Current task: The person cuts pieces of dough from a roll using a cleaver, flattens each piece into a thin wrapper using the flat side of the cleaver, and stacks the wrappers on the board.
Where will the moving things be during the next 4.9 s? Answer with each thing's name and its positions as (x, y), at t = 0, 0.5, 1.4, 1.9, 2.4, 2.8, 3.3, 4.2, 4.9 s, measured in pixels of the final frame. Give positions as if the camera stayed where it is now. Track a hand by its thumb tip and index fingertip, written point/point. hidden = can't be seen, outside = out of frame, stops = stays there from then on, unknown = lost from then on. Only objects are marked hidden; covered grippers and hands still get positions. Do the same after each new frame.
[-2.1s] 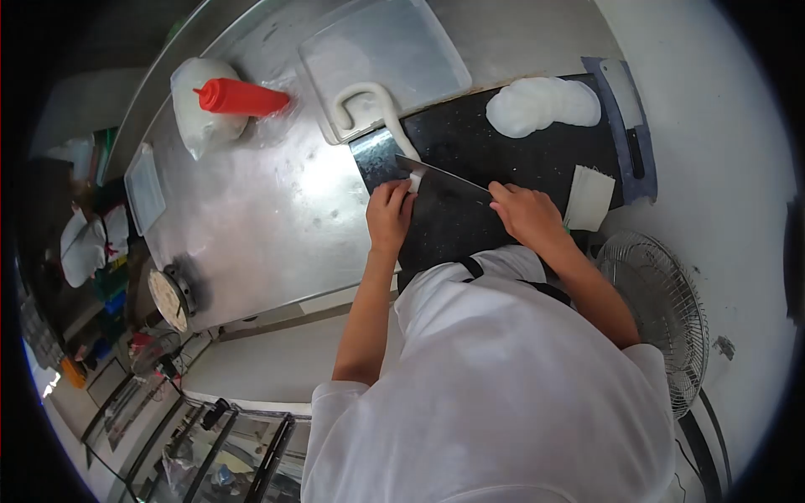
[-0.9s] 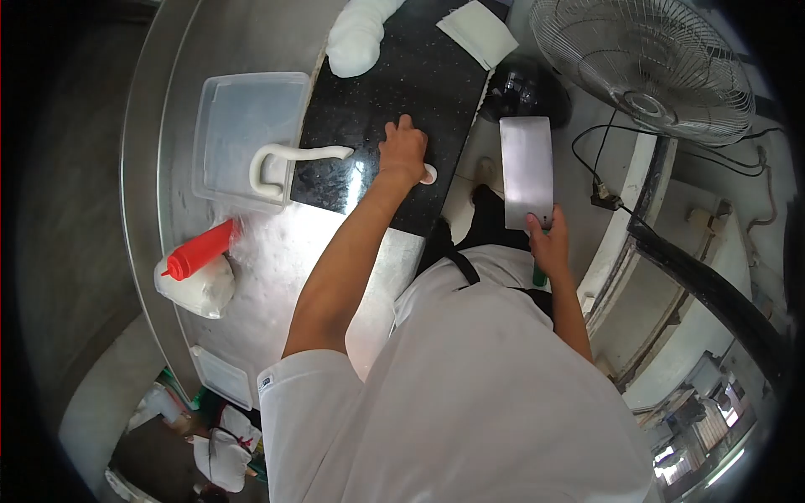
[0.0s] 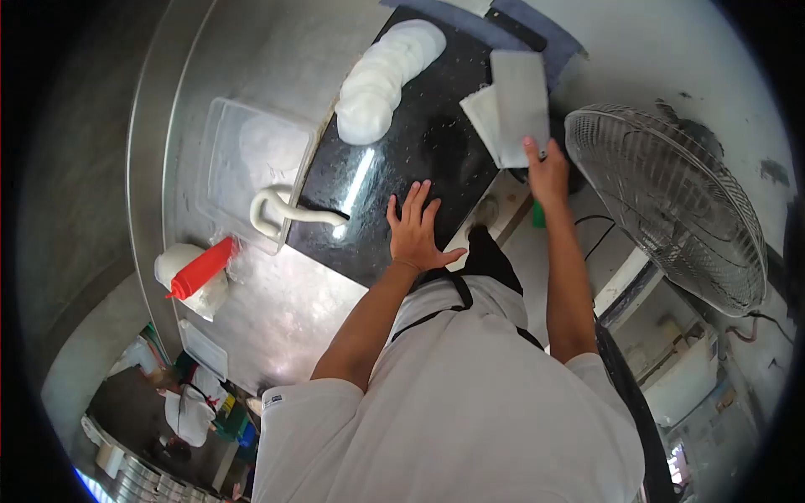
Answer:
green-handled cleaver: (522, 119) (528, 186) (430, 260) (420, 264) (425, 249) (441, 222) (440, 223) (451, 220) (437, 232)
small white dough piece: (414, 272) (412, 268) hidden hidden (404, 257) (417, 249) (420, 256) stops
left hand: (463, 246)/(437, 199) (446, 221)/(422, 182) (444, 248)/(433, 194) (442, 262)/(456, 210) (447, 252)/(476, 204) (460, 231)/(495, 186) (464, 227)/(479, 174) (476, 225)/(478, 167) (454, 235)/(473, 184)
right hand: (528, 138)/(537, 142) (525, 204)/(534, 210) (438, 290)/(458, 264) (422, 292)/(444, 266) (420, 282)/(448, 253) (428, 265)/(458, 239) (445, 268)/(468, 236) (471, 262)/(486, 222) (443, 269)/(463, 231)

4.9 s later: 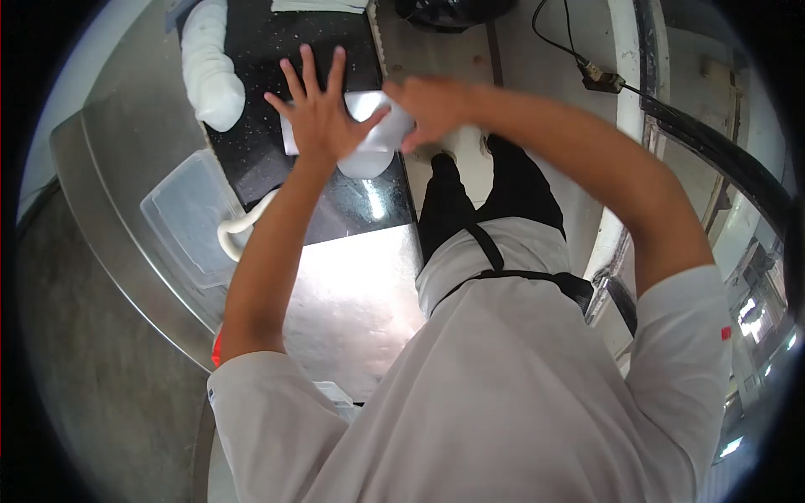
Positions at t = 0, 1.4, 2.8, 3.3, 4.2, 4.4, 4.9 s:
green-handled cleaver: (362, 121) (347, 65) (383, 115) (333, 53) (263, 178) (259, 195) (294, 206)
small white dough piece: (366, 155) (367, 153) (210, 123) (222, 110) stops
small white dough piece: hidden hidden hidden hidden hidden (271, 237) (277, 259)
left hand: (387, 109)/(344, 48) (354, 148)/(388, 108) (217, 119)/(200, 114) (222, 126)/(211, 134) (288, 205)/(277, 226) (292, 218)/(285, 230) (288, 242)/(281, 248)
right hand: (404, 151)/(392, 98) (391, 101)/(383, 67) (424, 137)/(425, 113) (384, 54)/(375, 31) (286, 140)/(271, 130) (272, 154)/(258, 150) (317, 182)/(298, 170)

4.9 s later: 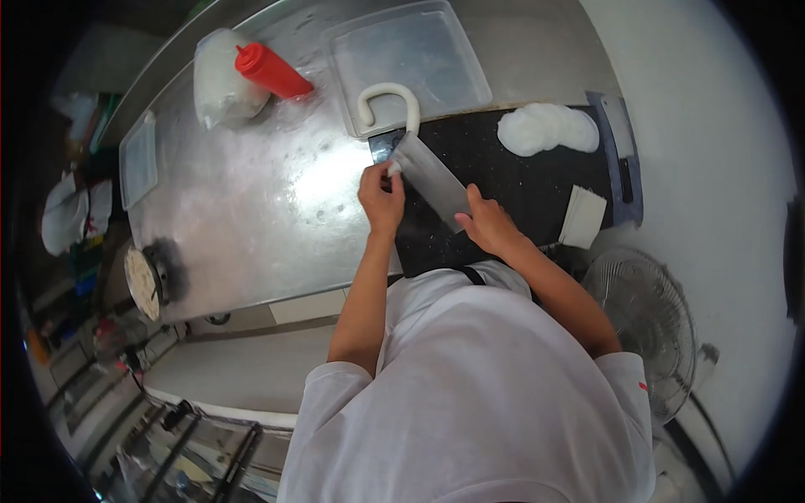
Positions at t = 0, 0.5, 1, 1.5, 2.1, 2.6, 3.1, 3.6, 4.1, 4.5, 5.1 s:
green-handled cleaver: (436, 187) (547, 286) (516, 305) (593, 264) (596, 231) (575, 268) (487, 308) (478, 255) (470, 253) (499, 243) (481, 253)
small white dough piece: (394, 169) (440, 209) (480, 246) hidden hidden hidden (476, 249) stops
left hand: (395, 172)/(390, 164) (462, 238)/(475, 240) (471, 237)/(486, 225) (517, 258)/(535, 218) (509, 281)/(515, 238) (517, 272)/(527, 233) (533, 210)/(527, 185) (492, 260)/(527, 217) (476, 272)/(525, 247) (502, 259)/(554, 242) (488, 274)/(534, 243)
right hand: (461, 215)/(471, 199) (529, 307)/(534, 308) (502, 324)/(505, 326) (578, 281)/(578, 277) (582, 240)/(581, 247) (560, 278)/(554, 290) (474, 327)/(482, 328) (459, 283)/(486, 271) (440, 276)/(469, 272) (469, 267)/(495, 265) (454, 284)/(485, 276)

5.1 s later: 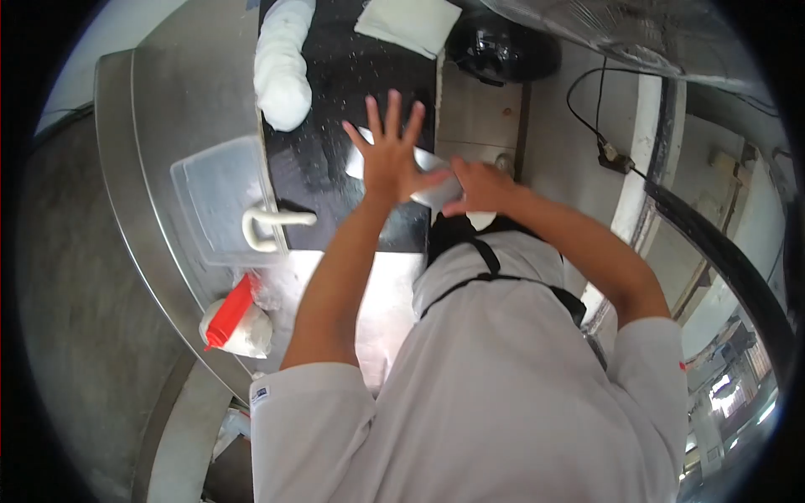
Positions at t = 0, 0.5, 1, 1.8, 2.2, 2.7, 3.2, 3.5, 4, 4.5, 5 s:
green-handled cleaver: (418, 174) (418, 157) (417, 149) (406, 137) (403, 109) (395, 68) (427, 232) (453, 242) (407, 189) (385, 114) (381, 104)
small white dough piece: (401, 187) (406, 189) (407, 185) (401, 175) (401, 168) (401, 168) (401, 204) (371, 168) (282, 101) stops
left hand: (447, 172)/(421, 104) (444, 151)/(409, 86) (444, 141)/(411, 78) (428, 129)/(405, 63) (428, 111)/(403, 43) (404, 114)/(402, 58) (381, 186)/(388, 180) (354, 172)/(349, 167) (269, 116)/(264, 120) (258, 118)/(259, 122) (276, 109)/(260, 117)
right hand: (447, 213)/(456, 169) (451, 198)/(455, 152) (454, 184)/(458, 141) (436, 172)/(436, 125) (426, 156)/(441, 111) (412, 90)/(420, 62) (457, 256)/(465, 232) (481, 276)/(493, 254) (448, 214)/(453, 186) (433, 124)/(430, 95) (428, 111)/(426, 81)

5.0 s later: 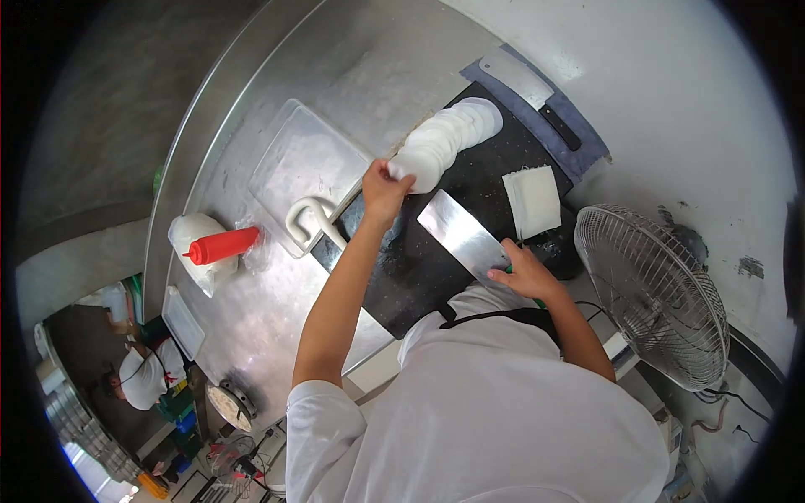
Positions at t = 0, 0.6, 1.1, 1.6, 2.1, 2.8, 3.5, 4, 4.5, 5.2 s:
green-handled cleaver: (469, 241) (446, 234) (355, 248) (382, 265) (495, 322) (532, 293) (539, 217) (503, 340) (430, 312) (430, 298)
small white dough piece: hidden hidden (327, 265) (329, 284) (411, 301) hidden hidden (424, 301) hidden hidden
left hand: (414, 175)/(398, 166) (353, 252)/(340, 253) (342, 268)/(332, 263) (342, 278)/(335, 274) (418, 289)/(421, 285) (469, 296)/(472, 253) (466, 318)/(468, 275) (471, 271)/(472, 241) (445, 301)/(441, 254) (448, 305)/(479, 263)
right hand: (490, 274)/(504, 254) (481, 260)/(486, 242) (393, 247)/(387, 238) (412, 284)/(417, 263) (483, 349)/(493, 344) (521, 319)/(528, 312) (535, 233)/(543, 242) (490, 356)/(490, 367) (429, 327)/(448, 311) (419, 327)/(450, 309)

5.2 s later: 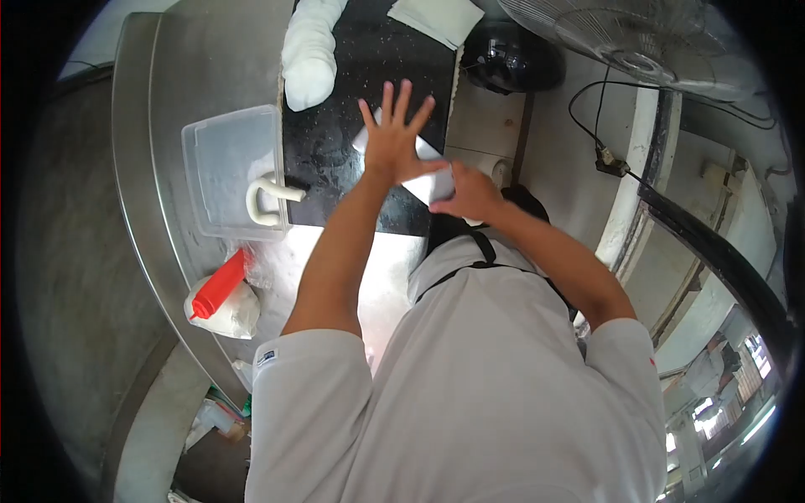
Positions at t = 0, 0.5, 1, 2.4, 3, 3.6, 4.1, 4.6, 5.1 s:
green-handled cleaver: (420, 170) (420, 158) (420, 155) (432, 108) (434, 130) (422, 123) (418, 118) (424, 69) (442, 227)
small white dough piece: hidden (399, 172) (401, 170) (414, 155) (414, 160) (413, 155) (411, 150) (415, 156) (414, 175)
left hand: (443, 163)/(433, 97) (446, 152)/(446, 88) (446, 153)/(449, 88) (448, 97)/(407, 43) (455, 123)/(439, 65) (442, 129)/(450, 68) (438, 118)/(441, 61) (409, 151)/(451, 123) (395, 161)/(408, 155)
right hand: (436, 208)/(452, 169) (431, 200)/(452, 159) (433, 196)/(451, 162) (459, 142)/(460, 95) (462, 168)/(465, 121) (445, 161)/(454, 121) (441, 160)/(455, 122) (440, 109)/(450, 79) (472, 252)/(480, 229)

